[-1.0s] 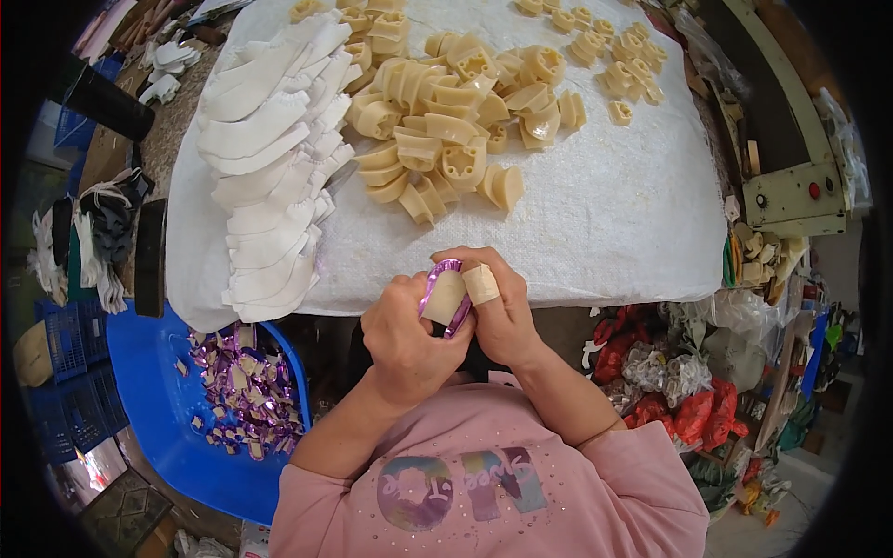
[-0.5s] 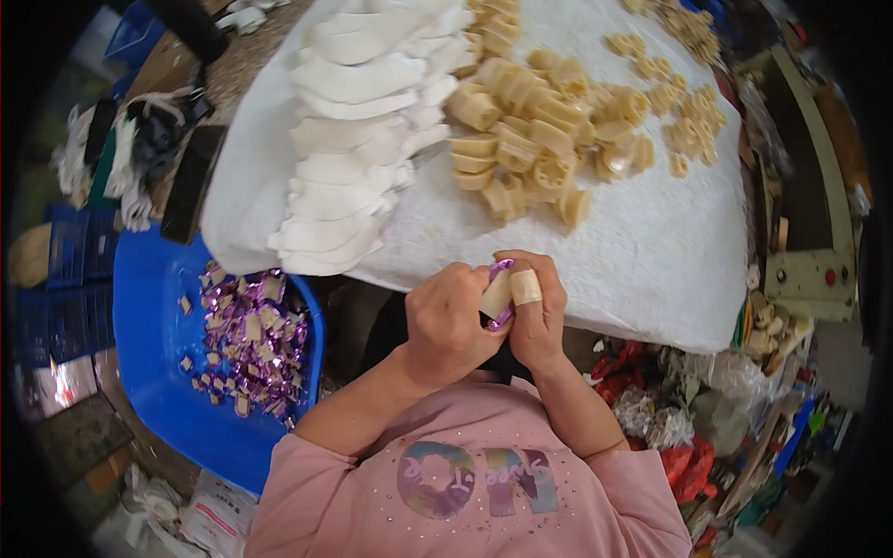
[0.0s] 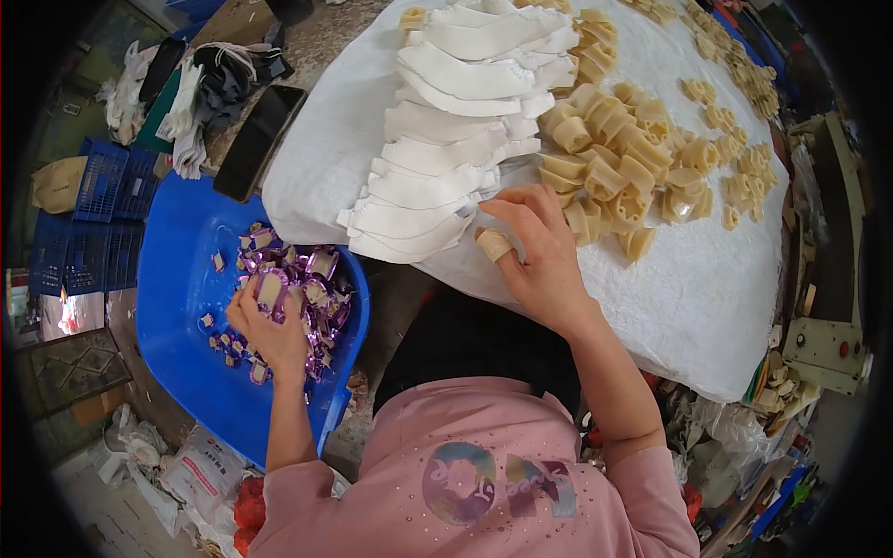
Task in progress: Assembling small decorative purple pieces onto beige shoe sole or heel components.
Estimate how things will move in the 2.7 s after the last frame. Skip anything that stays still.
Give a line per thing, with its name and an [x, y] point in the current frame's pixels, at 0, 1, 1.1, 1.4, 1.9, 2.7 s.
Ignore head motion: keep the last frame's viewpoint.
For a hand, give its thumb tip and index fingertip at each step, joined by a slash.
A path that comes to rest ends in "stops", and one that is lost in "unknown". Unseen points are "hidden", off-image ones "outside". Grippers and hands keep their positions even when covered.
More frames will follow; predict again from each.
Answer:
beige heel with purple foil wrap: [271, 290] [292, 298] stops
white-backed curved wrapping strip: hidden hidden hidden hidden [410, 185] [621, 188]
left hand: [287, 297]/[258, 276] [405, 242]/[403, 224] [405, 242]/[403, 224] [406, 242]/[402, 225] [397, 237]/[396, 221] [386, 181]/[386, 155]
right hand: [497, 242]/[485, 208] [411, 208]/[406, 195] [414, 211]/[409, 198] [399, 194]/[398, 182] [451, 203]/[433, 189] [642, 187]/[660, 177]

